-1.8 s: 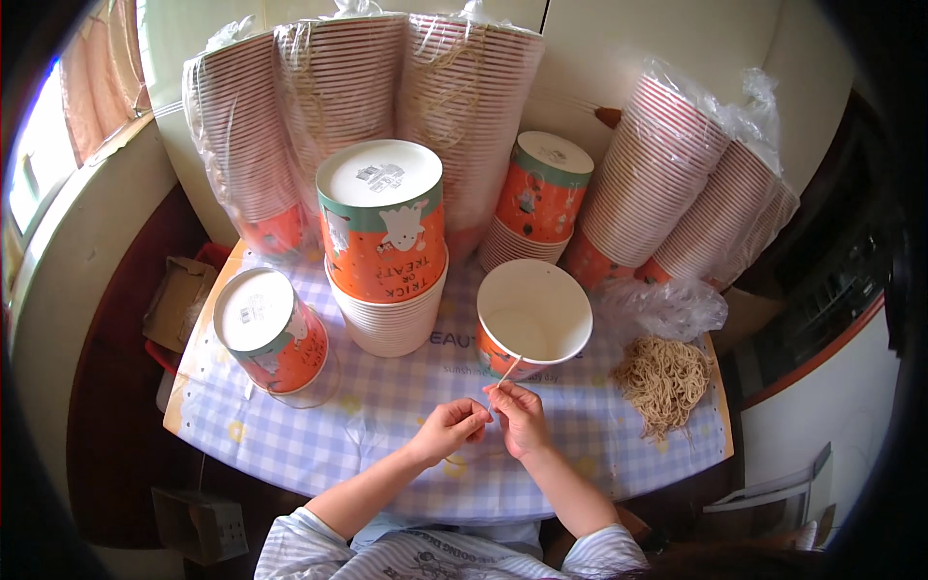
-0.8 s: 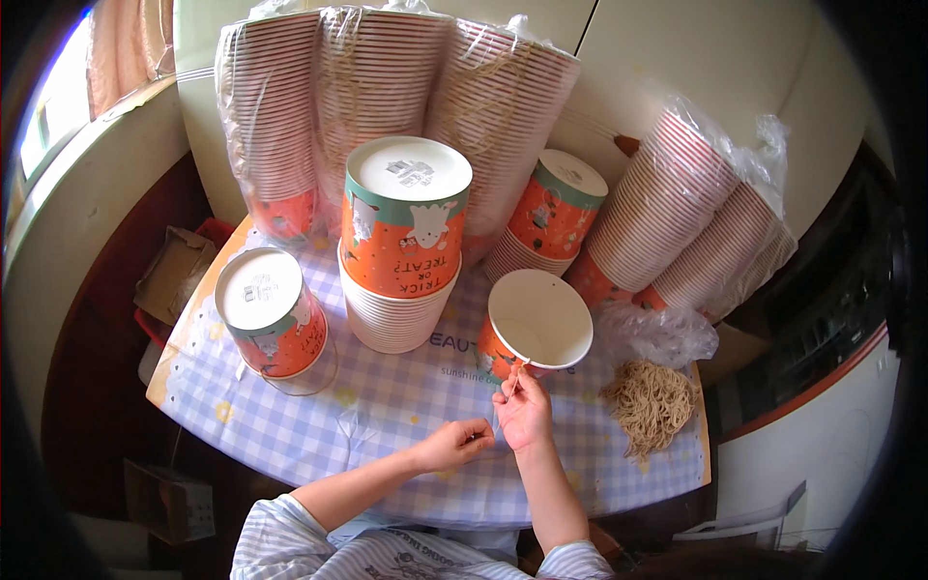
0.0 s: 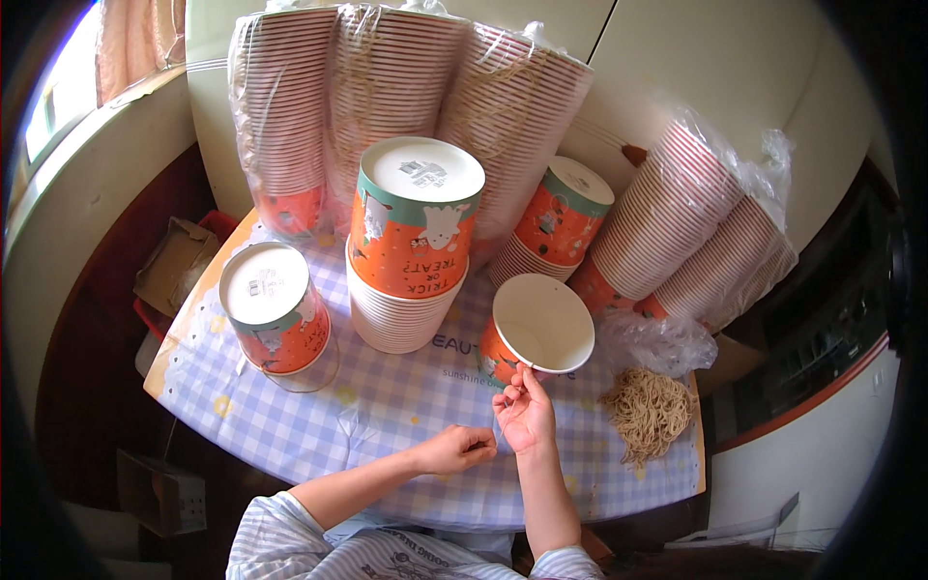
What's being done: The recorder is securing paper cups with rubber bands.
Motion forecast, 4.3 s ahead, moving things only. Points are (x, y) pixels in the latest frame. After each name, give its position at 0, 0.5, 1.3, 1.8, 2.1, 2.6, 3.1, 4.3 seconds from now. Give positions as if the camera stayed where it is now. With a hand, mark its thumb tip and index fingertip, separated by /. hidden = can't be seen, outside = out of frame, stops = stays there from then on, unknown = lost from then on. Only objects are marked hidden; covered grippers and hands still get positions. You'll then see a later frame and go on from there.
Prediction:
orange Halloween paper bucket: (538, 331) (536, 332) (569, 357) (564, 348) (562, 341) (545, 343) (546, 368) (542, 364)
tan twine string: (519, 374) (529, 385) (545, 401) (521, 396) (506, 420) (508, 403) (524, 395) (544, 415)
left hand: (493, 453)/(490, 452) (486, 436)/(484, 446) (435, 380)/(436, 372) (438, 379)/(443, 365) (439, 378)/(444, 361) (434, 368)/(436, 356) (464, 392)/(461, 397) (469, 372)/(465, 367)
right hand: (529, 367)/(521, 363) (546, 384)/(535, 387) (632, 398)/(626, 391) (586, 404)/(626, 380) (521, 375)/(557, 337) (527, 383)/(532, 366) (543, 363)/(565, 314) (506, 421)/(518, 352)

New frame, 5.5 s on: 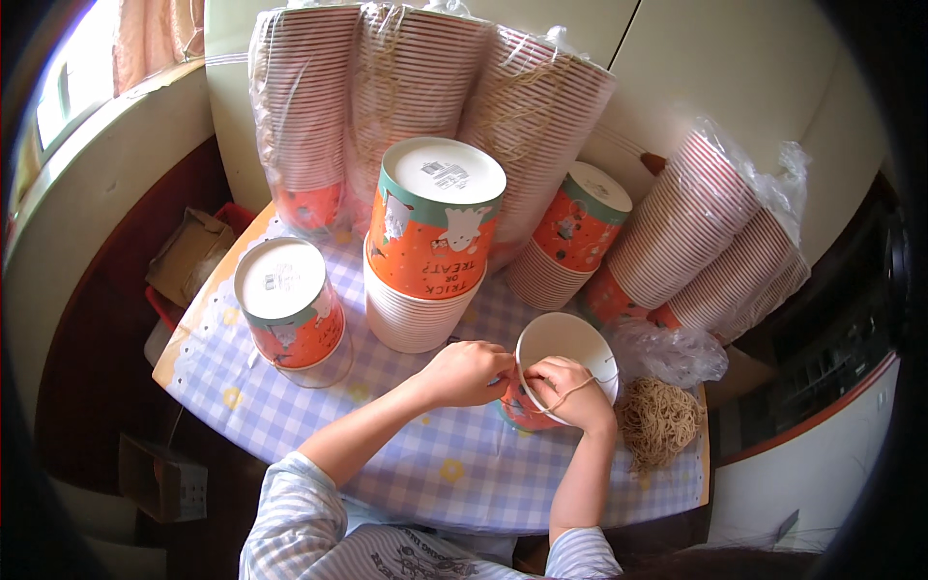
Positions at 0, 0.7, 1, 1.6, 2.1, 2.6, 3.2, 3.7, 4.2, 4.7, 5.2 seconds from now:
tan twine string: (566, 396) (574, 400) (558, 367) (564, 370) (557, 368) (549, 375) (533, 368) stops
left hand: (505, 382)/(505, 377) (536, 412)/(540, 400) (528, 367)/(530, 374) (532, 375)/(534, 378) (535, 381)/(535, 382) (535, 389)/(532, 372) (518, 370)/(514, 369) (512, 378)/(515, 369) (517, 373)/(517, 366) (523, 373)/(518, 375) (525, 375)/(516, 373)
right hand: (533, 379)/(529, 375) (557, 361)/(560, 361) (560, 379)/(560, 375) (558, 388)/(561, 389) (562, 391)/(564, 394) (550, 380)/(549, 380) (529, 382)/(531, 368) (532, 378)/(535, 370) stops

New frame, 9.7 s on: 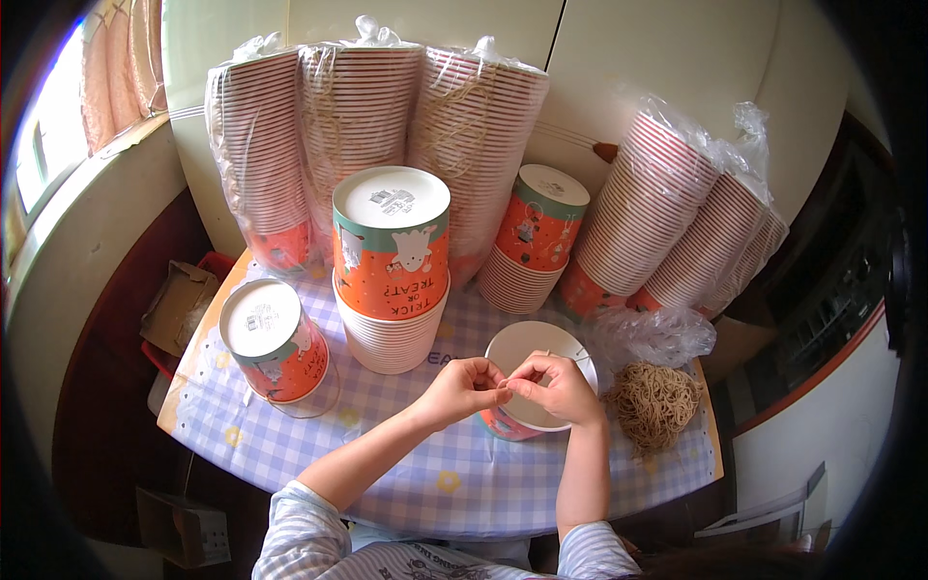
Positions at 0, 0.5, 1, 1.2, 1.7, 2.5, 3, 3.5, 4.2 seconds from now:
left hand: (508, 392)/(503, 387) (504, 387)/(504, 386) (503, 384)/(504, 384) (505, 383)/(506, 381) (504, 381)/(507, 379) (502, 389)/(498, 381) (497, 380)/(496, 382) (482, 366)/(478, 368) (502, 383)/(501, 381)

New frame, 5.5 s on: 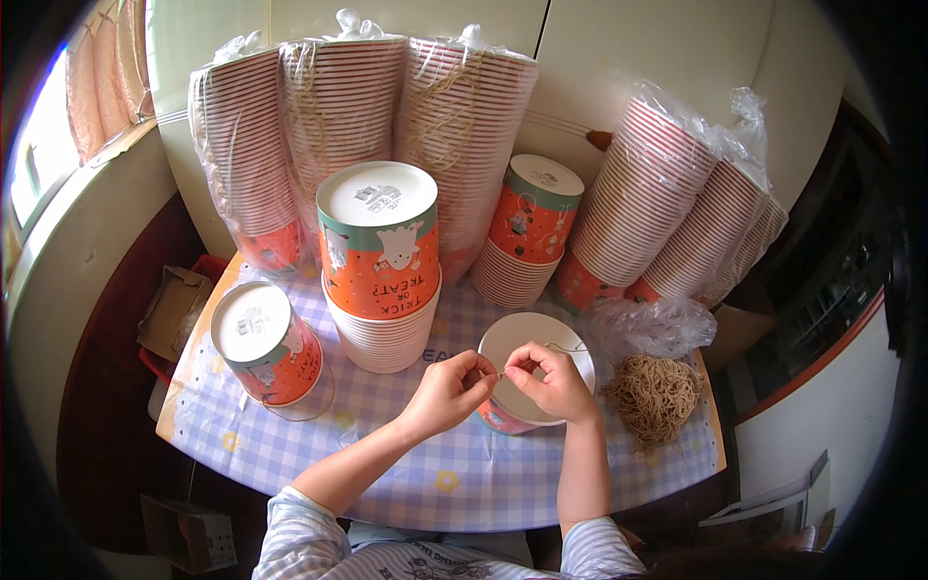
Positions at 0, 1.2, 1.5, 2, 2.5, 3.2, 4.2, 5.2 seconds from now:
orange Halloween paper bucket: (535, 373) (530, 372) (531, 372) (531, 372) (526, 377) (528, 377) (524, 378) (511, 367)
tan twine string: (502, 373) (500, 374) (499, 374) (499, 377) (498, 382) (498, 387) (514, 403) (499, 413)
left hand: (494, 378)/(489, 378) (494, 371)/(495, 374) (491, 368)/(491, 371) (484, 362)/(485, 368) (487, 376)/(483, 377) (493, 391)/(489, 381) (487, 402)/(485, 395) (460, 428)/(458, 422)
right hand: (509, 370)/(511, 370) (505, 377)/(506, 371) (507, 376)/(509, 371) (508, 381)/(513, 376) (505, 384)/(512, 380) (501, 380)/(503, 377) (523, 400)/(526, 384) (469, 447)/(483, 451)

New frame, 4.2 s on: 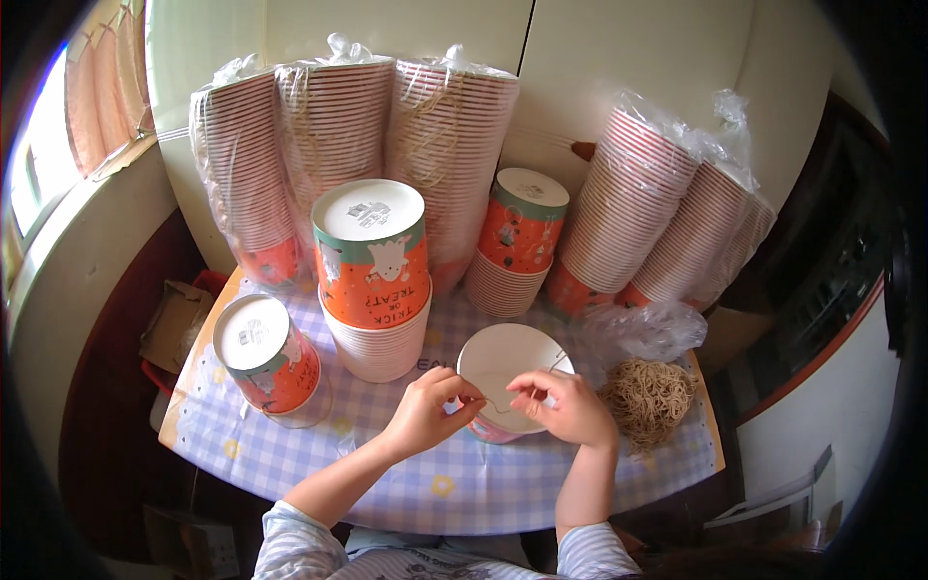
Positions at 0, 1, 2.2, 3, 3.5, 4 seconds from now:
orange Halloween paper bucket: (515, 383) (504, 373) (513, 370) (516, 368) (511, 369) (468, 414)
tan twine string: (506, 407) (493, 418) (507, 414) (506, 412) (480, 418) (514, 444)
left hand: (479, 406)/(478, 400) (456, 434)/(453, 428) (466, 402)/(464, 393) (469, 382)/(467, 384) (448, 377)/(449, 384) (424, 370)/(422, 337)
right hand: (514, 404)/(517, 388) (465, 451)/(479, 456) (474, 457)/(486, 461) (473, 454)/(485, 459) (497, 427)/(507, 420) (520, 432)/(542, 432)

